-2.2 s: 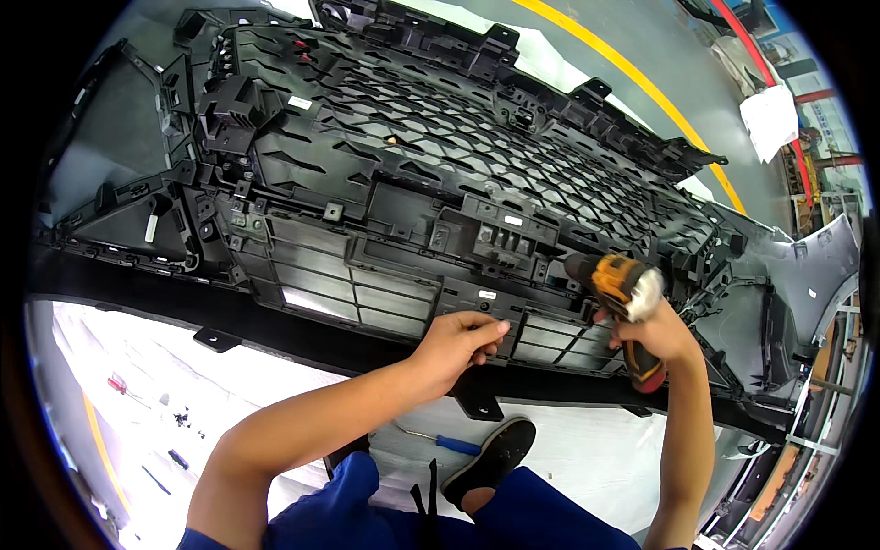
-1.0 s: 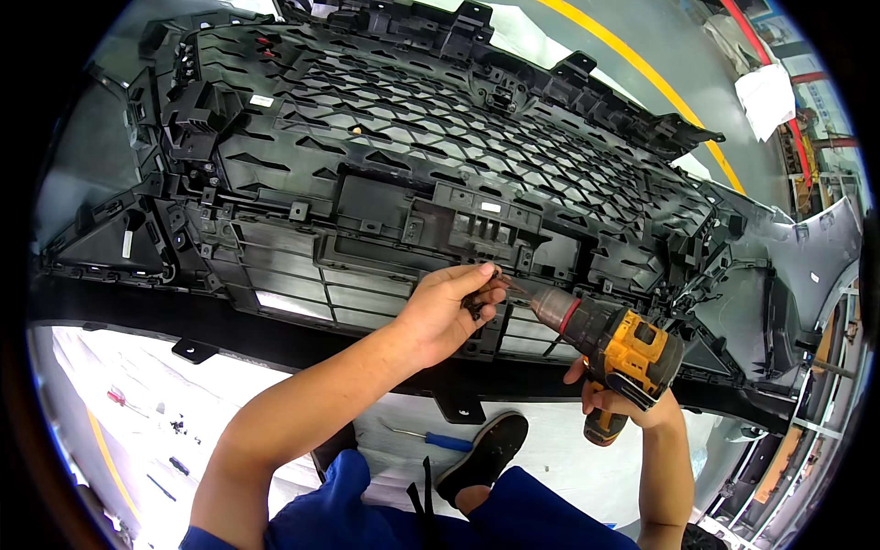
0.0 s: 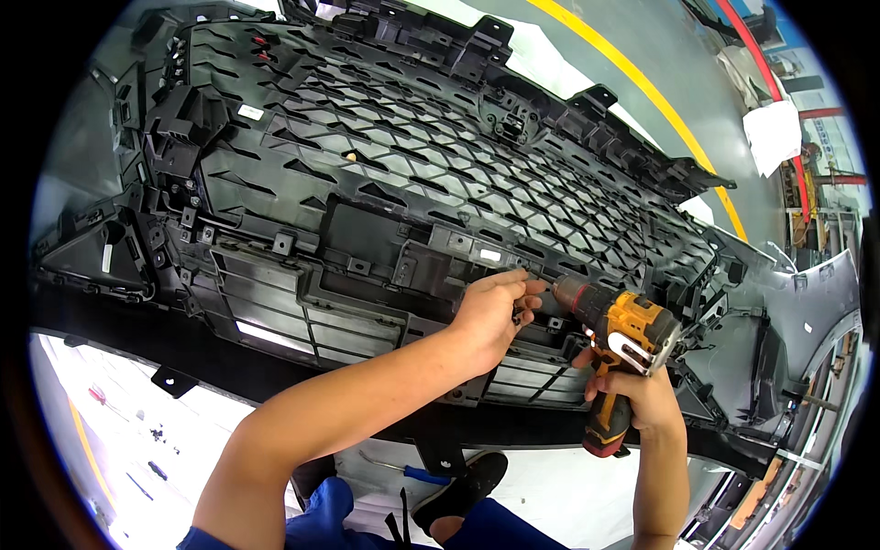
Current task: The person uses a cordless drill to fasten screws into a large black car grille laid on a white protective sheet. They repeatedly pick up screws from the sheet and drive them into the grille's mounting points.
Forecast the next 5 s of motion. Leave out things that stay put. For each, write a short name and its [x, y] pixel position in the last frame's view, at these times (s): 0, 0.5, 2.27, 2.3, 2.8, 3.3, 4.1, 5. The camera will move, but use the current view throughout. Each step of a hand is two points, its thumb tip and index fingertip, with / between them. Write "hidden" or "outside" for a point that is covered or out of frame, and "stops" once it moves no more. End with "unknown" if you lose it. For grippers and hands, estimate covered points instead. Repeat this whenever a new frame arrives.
yellow and black cordless drill: [626, 333] [617, 285] [596, 391] [592, 403] [585, 406] [561, 358] [548, 237] [540, 239]
handful of small black screws: [520, 312] [514, 341] [418, 337] [418, 337] [422, 333] [450, 303] [438, 324] [420, 371]
left hand: [524, 284]/[532, 276] [518, 317]/[529, 307] [434, 301]/[443, 309] [432, 296]/[442, 305] [426, 285]/[441, 297] [453, 265]/[464, 271] [441, 295]/[463, 294] [427, 351]/[448, 354]
right hand: [604, 385]/[598, 337] [606, 341]/[595, 305] [567, 444]/[557, 382] [557, 459]/[548, 401] [544, 461]/[536, 410] [536, 413]/[529, 367] [538, 302]/[535, 270] [535, 307]/[527, 274]

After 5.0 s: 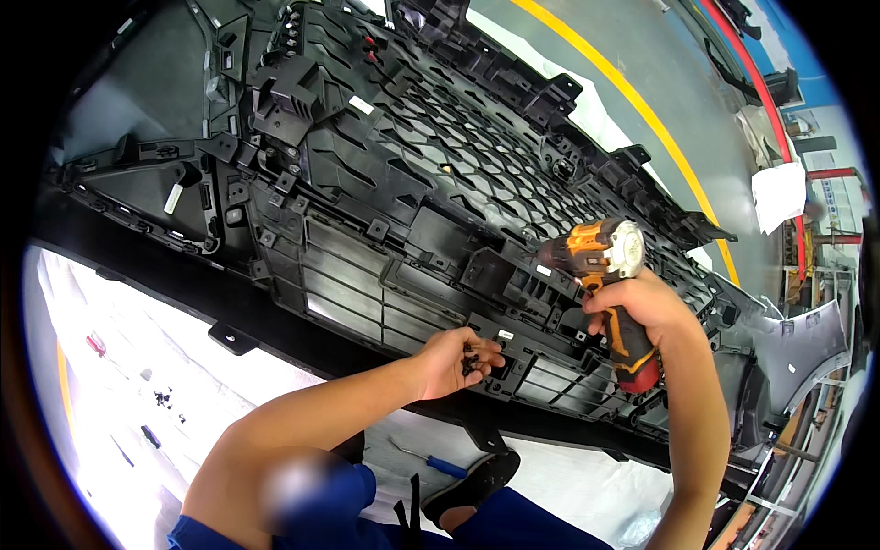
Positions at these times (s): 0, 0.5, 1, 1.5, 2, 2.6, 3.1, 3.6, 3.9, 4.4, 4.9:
yellow and black cordless drill: [600, 258] [602, 280] [586, 463] [554, 501] [519, 508] [518, 524] [546, 487] [542, 468] [535, 465] stops
handful of small black screws: [472, 362] hidden hidden hidden hidden hidden hidden hidden hidden [416, 396] [496, 397]
left hand: [481, 344]/[497, 349] [490, 355]/[492, 362] [535, 472]/[565, 424] [495, 510]/[519, 474] [473, 510]/[507, 478] [458, 525]/[472, 494] [396, 355]/[419, 341] [434, 375]/[447, 372] [445, 380]/[452, 382] [428, 371]/[440, 367] [434, 380]/[437, 378]
right hand: [593, 306]/[584, 283] [602, 324]/[586, 290] [580, 490]/[566, 461] [560, 524]/[539, 490] [535, 524]/[519, 489] [525, 536]/[505, 500] [529, 518]/[524, 487] [518, 499]/[504, 460] [505, 488]/[503, 477] [503, 494]/[498, 481] [516, 502]/[507, 471]

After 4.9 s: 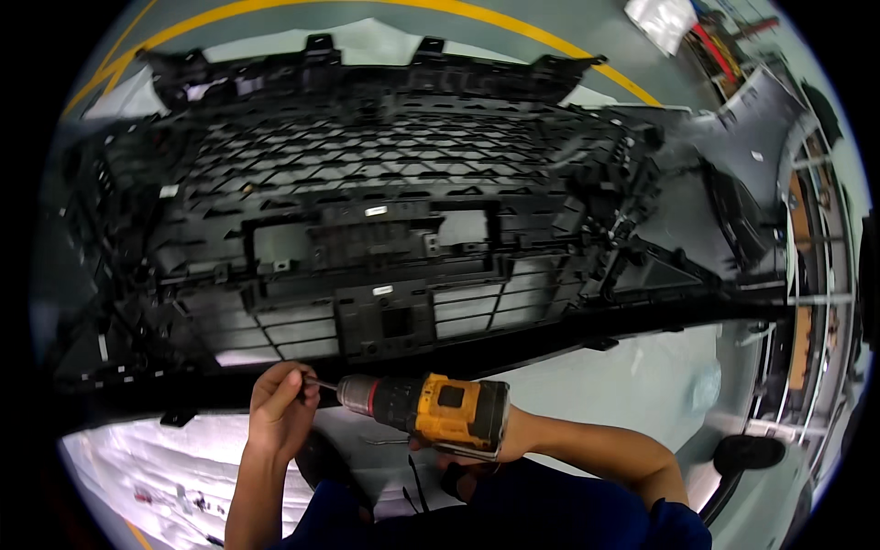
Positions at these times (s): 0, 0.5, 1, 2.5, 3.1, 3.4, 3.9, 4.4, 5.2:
yellow and black cordless drill: [440, 410] [554, 398] [646, 342] [637, 325] [636, 341] [636, 345] [652, 332] [656, 312] [663, 277]
handful of small black screws: [373, 361] [447, 323] [569, 336] hidden [554, 307] [557, 311] [591, 315] [594, 307] [581, 323]
left hand: [295, 374]/[305, 370] [473, 295]/[462, 308] [577, 317]/[579, 315] [573, 314]/[573, 320] [560, 283]/[564, 290] [564, 285]/[567, 293] [592, 288]/[597, 292] [596, 287]/[599, 283] [584, 307]/[588, 304]
right hand: [447, 461]/[420, 432] [537, 432]/[524, 410] [634, 367]/[625, 348] [632, 350]/[619, 333] [625, 373]/[615, 344] [623, 374]/[616, 345] [639, 360]/[635, 335] [646, 335]/[636, 318] [659, 297]/[649, 293]

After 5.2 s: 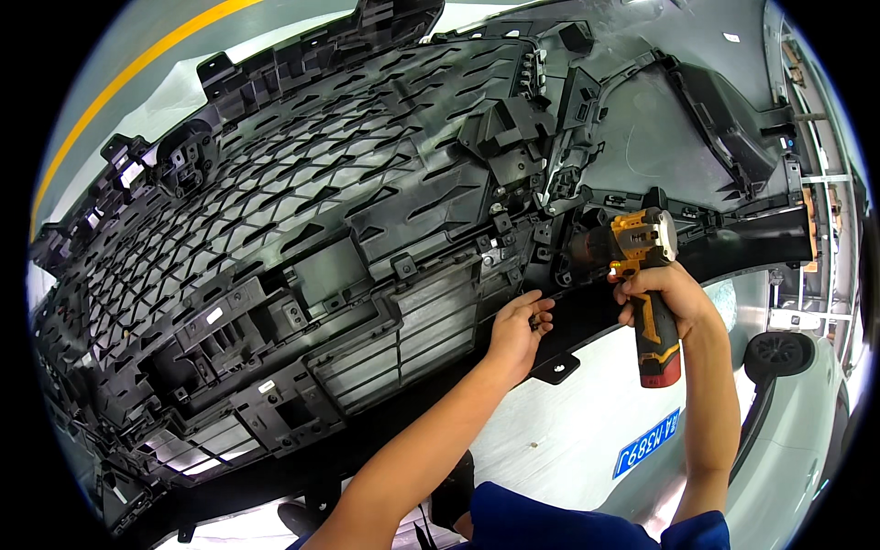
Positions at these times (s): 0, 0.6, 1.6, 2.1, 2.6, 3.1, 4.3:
yellow and black cordless drill: [635, 250] [624, 255] [645, 287] [636, 326] [634, 333] [641, 280] [635, 236]
handful of small black screws: [535, 322] hidden hidden [511, 302] [527, 300] [550, 273] hidden
left hand: [534, 302]/[541, 291] [539, 303]/[546, 297] [539, 290]/[543, 283] [506, 262]/[513, 262] [523, 258]/[529, 261] [550, 248]/[551, 238] [547, 306]/[555, 305]
right hand: [633, 288]/[619, 275] [617, 295]/[606, 281] [638, 337]/[618, 305] [623, 376]/[603, 335] [618, 382]/[606, 337] [632, 322]/[614, 290] [634, 277]/[618, 261]

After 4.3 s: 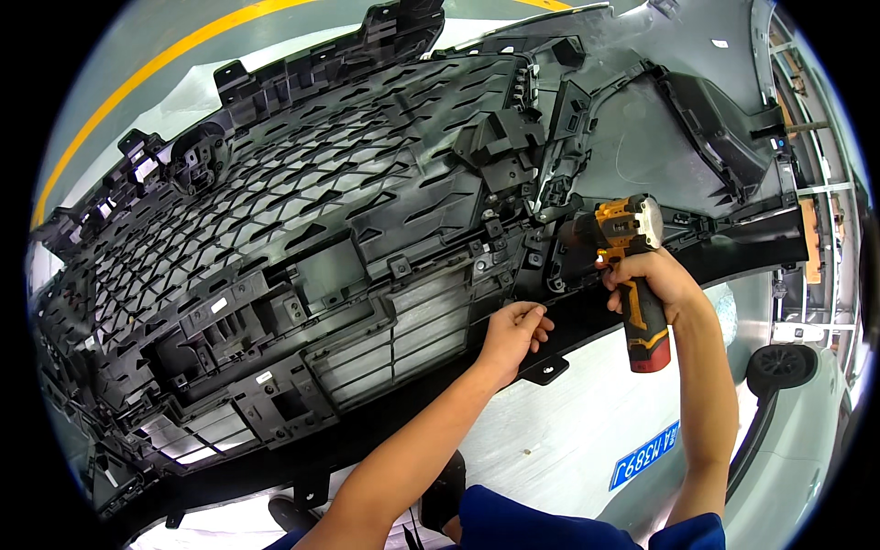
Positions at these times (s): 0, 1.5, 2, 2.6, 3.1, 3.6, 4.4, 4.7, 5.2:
yellow and black cordless drill: [622, 239] [614, 242] [611, 309] [609, 308] [606, 281] [593, 244] [581, 218] [573, 219] [333, 456]
handful of small black screws: hidden hidden hidden [482, 292] [502, 273] [507, 278] [500, 337] hidden hidden
left hand: [539, 311]/[547, 311] [549, 326]/[544, 322] [473, 261]/[479, 262] [473, 249]/[486, 251] [494, 236]/[501, 241] [503, 257]/[508, 246] [509, 326]/[518, 319] [520, 342]/[524, 342] [256, 496]/[266, 487]
right hand: [621, 278]/[606, 264] [616, 278]/[601, 258] [602, 371]/[581, 324] [594, 366]/[574, 321] [596, 334]/[578, 294] [585, 292]/[570, 267] [582, 265]/[568, 245] [586, 273]/[561, 234] [362, 513]/[318, 474]

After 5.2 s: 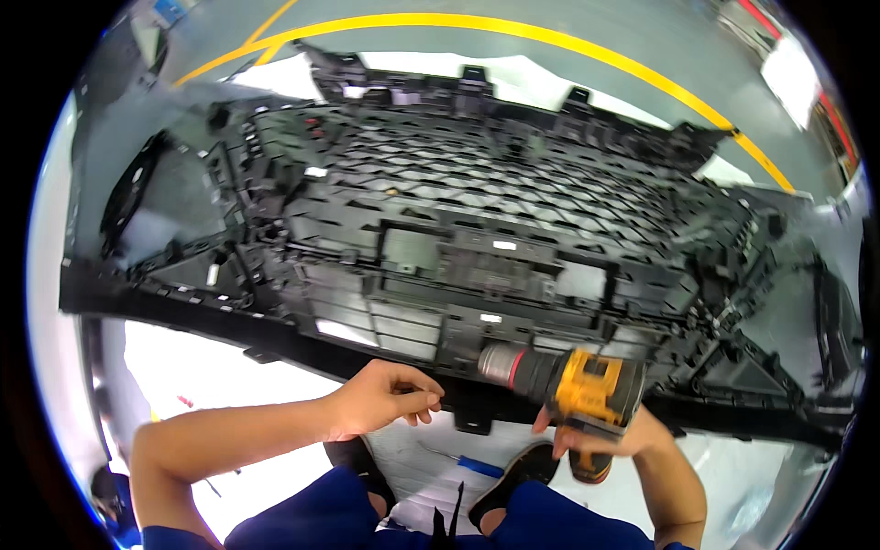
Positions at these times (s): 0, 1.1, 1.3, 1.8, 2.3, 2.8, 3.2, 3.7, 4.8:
yellow and black cordless drill: [583, 390] [433, 417] [432, 412] [425, 347] [385, 254] [343, 231] [340, 240] [340, 240] [368, 311]
handful of small black screws: hidden hidden hidden [343, 322] [374, 294] hidden hidden hidden [321, 312]
left hand: [437, 396]/[443, 395] [312, 354]/[323, 353] [308, 353]/[321, 351] [338, 292]/[350, 297] [361, 277]/[373, 260] [403, 323]/[416, 310] [432, 335]/[446, 341] [431, 336]/[442, 334] [306, 285]/[321, 283]
right hand: [566, 443]/[548, 401] [417, 465]/[398, 429] [414, 458]/[399, 422] [418, 404]/[409, 369] [388, 303]/[382, 271] [344, 272]/[350, 258] [345, 281]/[344, 266] [343, 278]/[347, 260] [374, 375]/[359, 328]

